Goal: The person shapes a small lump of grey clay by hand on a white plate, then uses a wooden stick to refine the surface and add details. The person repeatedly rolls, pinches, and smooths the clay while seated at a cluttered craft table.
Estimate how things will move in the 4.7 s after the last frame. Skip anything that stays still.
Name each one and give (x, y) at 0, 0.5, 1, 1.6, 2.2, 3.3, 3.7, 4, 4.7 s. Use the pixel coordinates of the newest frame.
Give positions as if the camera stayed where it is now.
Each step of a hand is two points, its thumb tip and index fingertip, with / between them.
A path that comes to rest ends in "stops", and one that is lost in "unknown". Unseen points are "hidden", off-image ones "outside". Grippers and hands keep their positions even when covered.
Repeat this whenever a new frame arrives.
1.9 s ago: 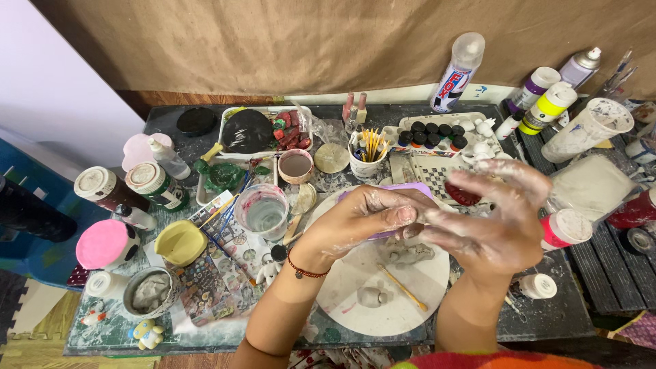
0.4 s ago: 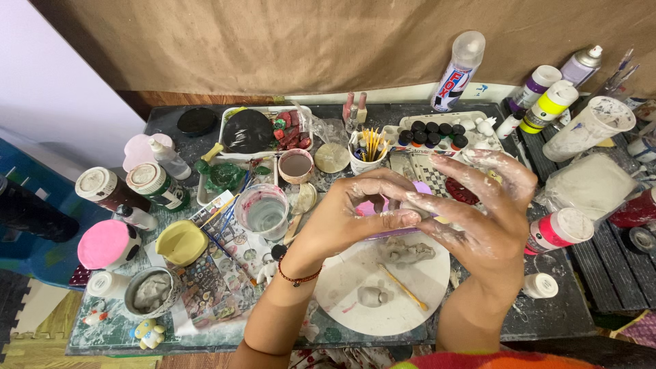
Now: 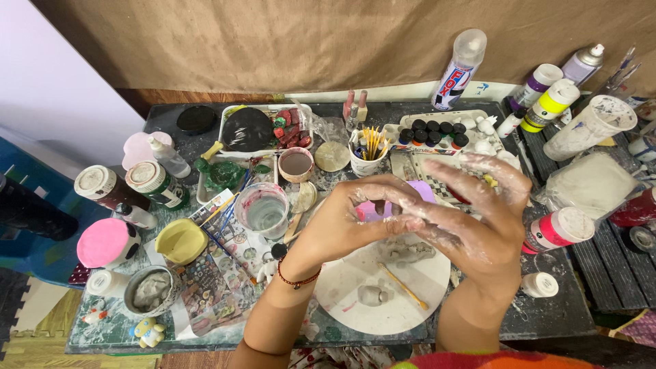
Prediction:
small bit of grey clay: (407, 210) (404, 215) (408, 213) (408, 210) (409, 213) (390, 234) (346, 288) (346, 292) (367, 300)
left hand: (417, 228)/(417, 212) (409, 242)/(428, 213) (417, 235)/(423, 211) (412, 227)/(421, 213) (411, 234)/(425, 209) (380, 245)/(390, 227) (345, 300)/(350, 281) (344, 301)/(346, 284) (367, 315)/(366, 295)
right hand: (406, 226)/(419, 201) (406, 226)/(412, 200) (410, 227)/(418, 203) (416, 231)/(426, 206) (419, 228)/(425, 209) (408, 269)/(422, 210) (371, 324)/(378, 275) (366, 313)/(373, 280) (369, 328)/(377, 289)

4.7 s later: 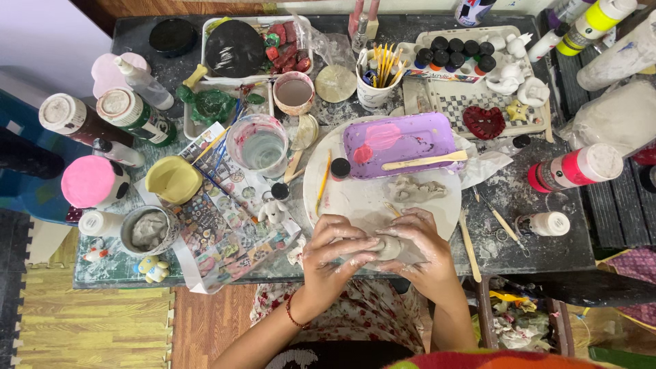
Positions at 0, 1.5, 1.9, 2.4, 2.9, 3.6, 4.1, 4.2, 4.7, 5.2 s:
grey clay figure: (385, 247) (389, 243) (383, 248) (375, 258) (377, 254) stops
left hand: (375, 260)/(375, 240) (357, 275)/(374, 234) (362, 273)/(372, 230) (364, 269)/(366, 250) (357, 272)/(357, 232) (363, 259)/(367, 241) (350, 247)/(366, 243) (341, 239)/(359, 241) (366, 261)/(372, 244) (364, 255)/(367, 231)
right hand: (375, 270)/(387, 232) (381, 261)/(388, 226) (378, 264)/(383, 232) (372, 279)/(373, 243) (372, 275)/(377, 238) (364, 273)/(376, 238) (365, 274)/(377, 238) stops

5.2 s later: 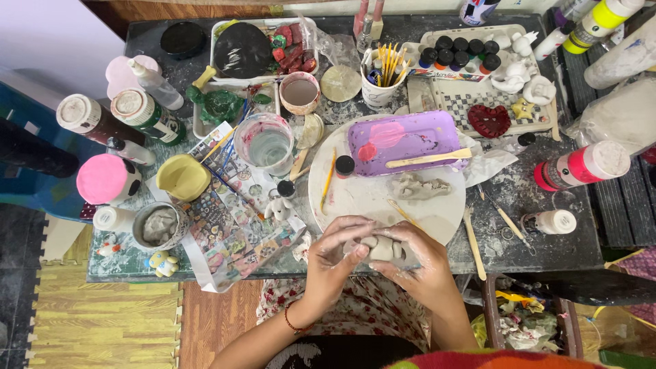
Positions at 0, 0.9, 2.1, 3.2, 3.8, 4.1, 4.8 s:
grey clay figure: (380, 248) (385, 240) (373, 229) (375, 256) (376, 257) (378, 259) (389, 229)
left hand: (368, 251)/(371, 227) (367, 267)/(373, 226) (374, 255)/(363, 208) (363, 281)/(388, 241) (371, 280)/(383, 240) (368, 275)/(387, 240) (391, 263)/(373, 206)
right hand: (373, 266)/(385, 234) (379, 255)/(382, 229) (358, 239)/(380, 213) (377, 263)/(396, 260) (380, 255)/(387, 263) (379, 258)/(385, 265) (403, 238)/(386, 219)

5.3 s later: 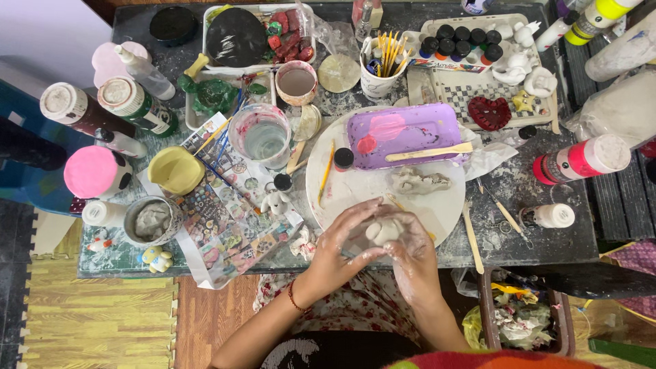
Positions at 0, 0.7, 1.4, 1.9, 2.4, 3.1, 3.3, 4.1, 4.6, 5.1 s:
grey clay figure: (383, 232) (347, 202) (351, 220) (360, 221) (361, 220) (360, 217) (355, 211) (360, 204) stops
wooden sculpting stick with yellow tips: (415, 221) (406, 214) (408, 217) (453, 199) (445, 197) (425, 217) (407, 220) stops
left hand: (383, 255)/(376, 209) (345, 219)/(344, 186) (354, 239)/(337, 188) (365, 239)/(349, 188) (366, 238)/(350, 190) (366, 235)/(351, 188) (361, 230)/(353, 187) (363, 230)/(347, 191) (353, 224)/(379, 180) (385, 216)/(385, 172)
right hand: (386, 243)/(386, 219) (410, 225)/(422, 216) (413, 226)/(406, 217) (448, 201)/(455, 190) (432, 193)/(438, 183) (410, 211)/(412, 199) (402, 218)/(407, 208) (425, 199)/(423, 175) (493, 211)/(440, 167) (431, 215)/(425, 184)

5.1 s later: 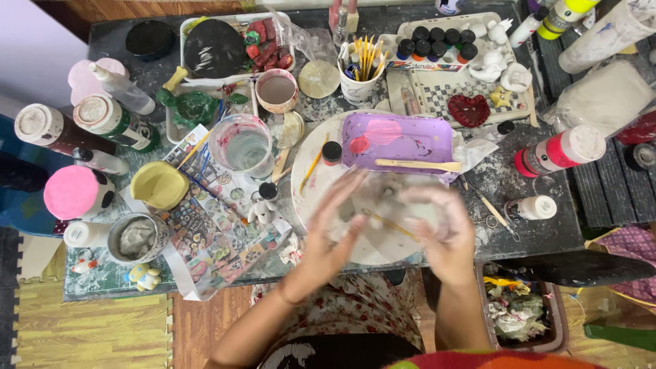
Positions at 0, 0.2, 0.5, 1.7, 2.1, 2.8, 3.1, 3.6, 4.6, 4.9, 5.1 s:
grey clay figure: (346, 210) (346, 210) (340, 211) (254, 225) (195, 184) (303, 115) (319, 147) (333, 155) (343, 158) stops
wooden sculpting stick with yellow tips: (393, 225) (393, 225) (385, 219) (242, 130) (339, 77) (440, 173) (426, 209) (411, 218) stops
left hand: (368, 219)/(364, 176) (342, 239)/(332, 191) (345, 228)/(344, 191) (261, 236)/(227, 188) (201, 205)/(93, 126) (288, 54)/(348, 50) (307, 81)/(395, 68) (321, 100)/(397, 105) (333, 104)/(399, 110) (336, 107)/(399, 114) (343, 114)/(402, 120)
right hand: (412, 216)/(405, 185) (391, 232)/(406, 213) (395, 233)/(407, 220) (252, 136)/(255, 122) (358, 71)/(359, 67) (434, 171)/(446, 146) (403, 189)/(427, 164) (381, 204)/(383, 192) (377, 204)/(386, 192) (378, 208)/(392, 194) (382, 203)/(395, 192)

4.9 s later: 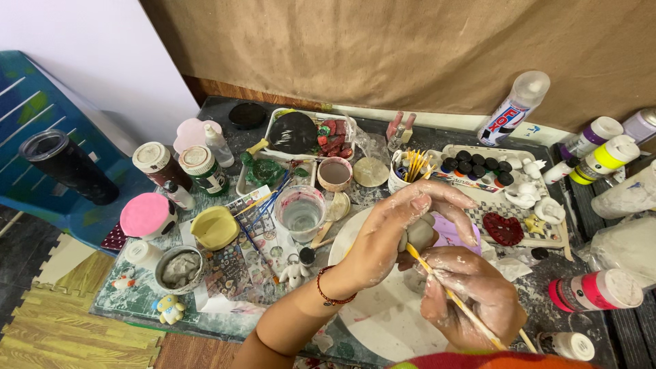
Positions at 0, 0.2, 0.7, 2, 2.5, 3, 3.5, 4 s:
grey clay figure: (419, 235) (421, 237) (423, 243) (419, 251) (423, 246) (416, 246) (435, 205) (467, 225)
wooden sculpting stick with yellow tips: (454, 296) (458, 297) (462, 299) (484, 306) (478, 301) (492, 296) (510, 241) (533, 239)
left hand: (424, 198)/(463, 213) (428, 203)/(466, 217) (437, 213)/(469, 227) (437, 223)/(474, 231) (433, 223)/(477, 228) (424, 213)/(469, 223) (404, 187)/(435, 158) (445, 207)/(487, 199)
right hand: (429, 284)/(442, 275) (432, 281)/(445, 274) (441, 283)/(461, 275) (456, 284)/(468, 274) (445, 279)/(449, 271) (464, 277)/(474, 267) (431, 235)/(497, 236) (468, 237)/(517, 235)

